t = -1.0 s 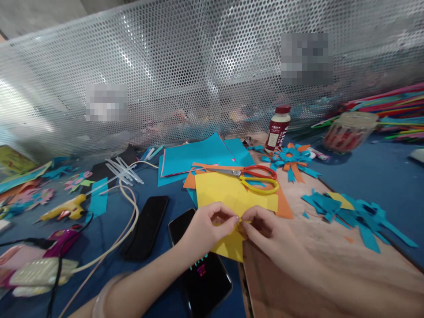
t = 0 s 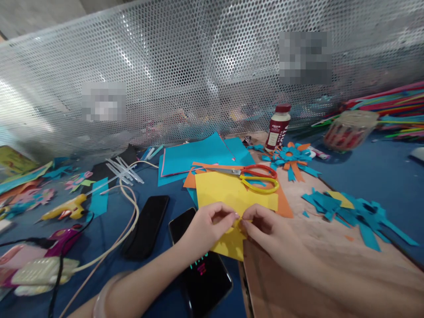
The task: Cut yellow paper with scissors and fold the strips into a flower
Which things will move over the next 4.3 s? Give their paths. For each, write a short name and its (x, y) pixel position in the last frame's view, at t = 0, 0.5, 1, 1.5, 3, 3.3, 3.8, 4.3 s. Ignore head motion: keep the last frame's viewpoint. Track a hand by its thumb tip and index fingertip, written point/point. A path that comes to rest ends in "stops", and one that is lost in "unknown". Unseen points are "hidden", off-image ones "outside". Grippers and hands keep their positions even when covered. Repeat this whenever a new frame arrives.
left hand: (239, 217)/(239, 221) (240, 221)/(238, 214) (239, 220)/(233, 201) (240, 218)/(231, 195) (239, 215)/(238, 215) stops

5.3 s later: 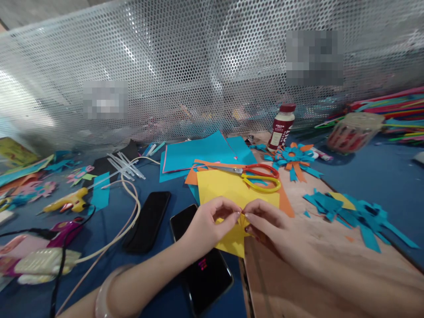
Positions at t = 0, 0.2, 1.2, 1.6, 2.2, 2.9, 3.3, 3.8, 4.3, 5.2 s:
left hand: (240, 215)/(241, 213) (239, 215)/(239, 207) (237, 211)/(226, 189) (236, 211)/(229, 190) (236, 213)/(241, 210) (233, 217)/(245, 215) (233, 217)/(245, 215) (233, 216)/(246, 216) (232, 215)/(243, 218) (234, 215)/(235, 209)

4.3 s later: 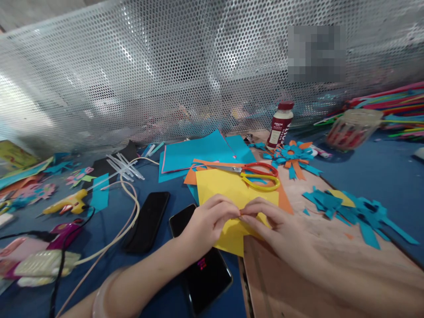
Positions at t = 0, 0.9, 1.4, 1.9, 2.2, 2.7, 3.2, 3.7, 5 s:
left hand: (231, 214)/(242, 217) (233, 214)/(234, 208) (237, 217)/(240, 208) (234, 210)/(231, 206) (236, 210)/(233, 206) (239, 209)/(234, 210) (238, 211)/(236, 212) (238, 213)/(238, 210) (242, 222)/(240, 209)
right hand: (244, 216)/(243, 220) (242, 216)/(244, 221) (244, 215)/(247, 223) (249, 207)/(245, 215) (244, 212)/(243, 218) (246, 213)/(241, 214) (246, 214)/(240, 213) (246, 212)/(242, 214) (243, 212)/(245, 219)

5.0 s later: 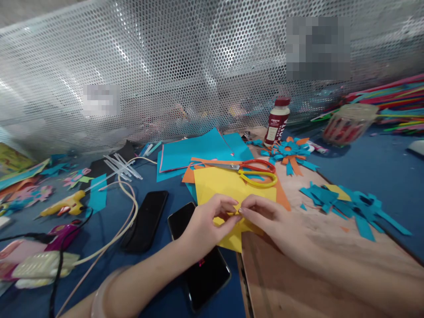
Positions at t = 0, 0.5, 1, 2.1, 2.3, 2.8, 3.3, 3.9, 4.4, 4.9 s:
small folded yellow paper strip: (238, 209) (237, 209) (237, 210) (237, 212) (236, 212) (236, 213) (237, 211) (239, 212) (228, 203) (227, 198)
black smartphone with clock display: (198, 255) (198, 255) (198, 255) (198, 255) (198, 255) (198, 255) (198, 255) (198, 255) (194, 255) (173, 226)
left hand: (239, 218)/(237, 205) (239, 216)/(235, 204) (239, 216)/(234, 203) (239, 212)/(236, 205) (237, 209)/(235, 210) (236, 209)/(233, 209) (240, 215)/(234, 208) (242, 217)/(239, 208) (233, 205)/(230, 199) (229, 201)/(226, 195)
right hand: (240, 208)/(243, 215) (241, 207)/(242, 215) (241, 206)/(241, 215) (241, 209)/(239, 216) (243, 206)/(239, 209) (245, 213)/(239, 211) (247, 213)/(241, 211) (250, 211)/(246, 212) (234, 299)/(217, 279) (190, 264)/(183, 254)

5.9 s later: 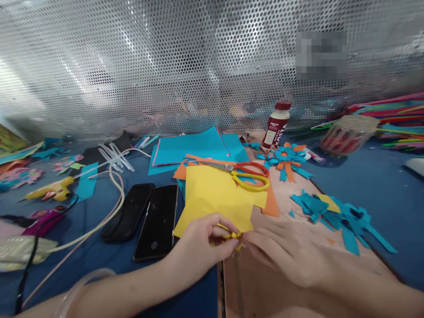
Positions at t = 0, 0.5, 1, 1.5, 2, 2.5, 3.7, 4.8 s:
left hand: (240, 241)/(237, 236) (239, 242)/(238, 236) (236, 243)/(239, 235) (234, 245)/(238, 238) (234, 242)/(236, 221) (233, 239)/(236, 232) (236, 232)/(235, 232) (235, 240)/(240, 233)

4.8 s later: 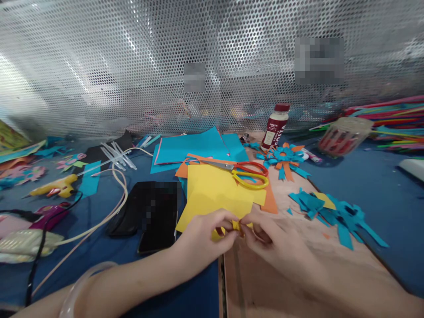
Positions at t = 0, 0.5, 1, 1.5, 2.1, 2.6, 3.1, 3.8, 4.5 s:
small folded yellow paper strip: (237, 226) (239, 225) (241, 221) (236, 224) (240, 223) (239, 223) (238, 217) (236, 222) (235, 250)
left hand: (236, 233)/(240, 227) (235, 232)/(242, 230) (237, 228)/(236, 225) (238, 233)/(237, 230) (239, 226)/(238, 230) (238, 228)/(234, 231) (238, 222)/(235, 226) (239, 219)/(237, 215) (238, 238)/(248, 222)
right hand: (248, 225)/(243, 229) (249, 227)/(240, 225) (241, 231)/(238, 216) (244, 226)/(247, 236) (248, 210)/(241, 215) (242, 217)/(250, 231) (242, 218)/(242, 222) (249, 236)/(239, 220) (264, 277)/(253, 277)

